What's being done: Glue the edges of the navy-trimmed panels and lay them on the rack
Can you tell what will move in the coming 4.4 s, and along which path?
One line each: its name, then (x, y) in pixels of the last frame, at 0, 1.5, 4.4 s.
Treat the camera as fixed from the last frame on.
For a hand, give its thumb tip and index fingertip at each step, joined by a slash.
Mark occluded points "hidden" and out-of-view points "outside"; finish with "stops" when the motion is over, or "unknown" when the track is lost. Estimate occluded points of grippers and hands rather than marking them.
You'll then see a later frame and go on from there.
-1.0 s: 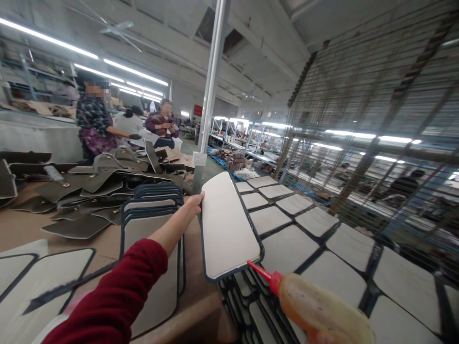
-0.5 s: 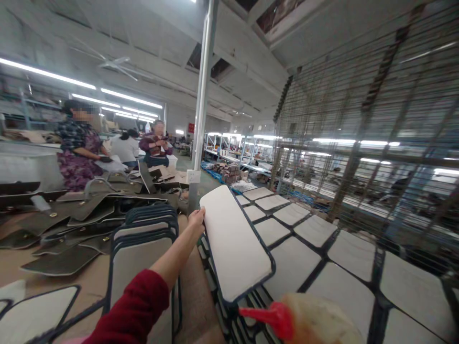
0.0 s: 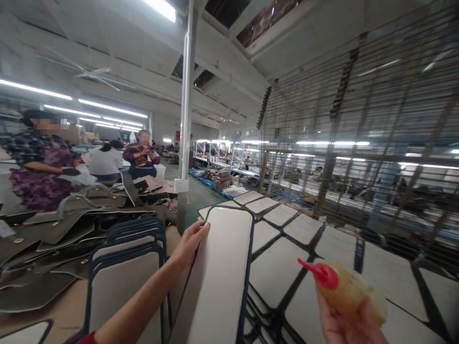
navy-trimmed white panel: (219, 282) (197, 290) (204, 293)
glue bottle with red nozzle: (349, 291) (326, 282) hidden
left hand: (214, 225)/(213, 227) (205, 231)/(207, 232) (221, 255)/(231, 236)
right hand: (364, 295)/(352, 283) (345, 278)/(336, 268) unknown

